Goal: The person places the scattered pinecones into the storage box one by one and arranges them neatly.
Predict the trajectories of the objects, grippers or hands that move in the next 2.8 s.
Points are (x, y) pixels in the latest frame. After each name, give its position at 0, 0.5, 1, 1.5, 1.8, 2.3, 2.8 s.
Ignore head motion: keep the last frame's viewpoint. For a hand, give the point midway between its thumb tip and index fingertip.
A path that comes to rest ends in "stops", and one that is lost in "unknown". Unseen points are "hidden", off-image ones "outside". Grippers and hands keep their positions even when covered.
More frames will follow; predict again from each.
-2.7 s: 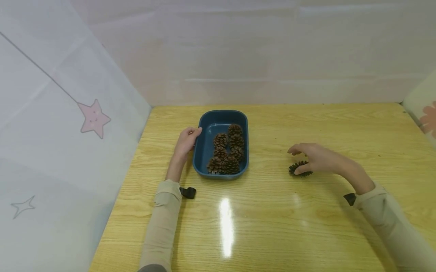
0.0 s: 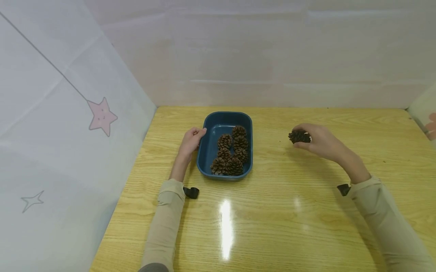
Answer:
dark pinecone: (300, 137) (297, 133) (293, 128) (286, 123) (284, 121) (275, 117) (265, 114)
right hand: (287, 139) (285, 135) (280, 130) (274, 125) (272, 122) (264, 119) (255, 115)

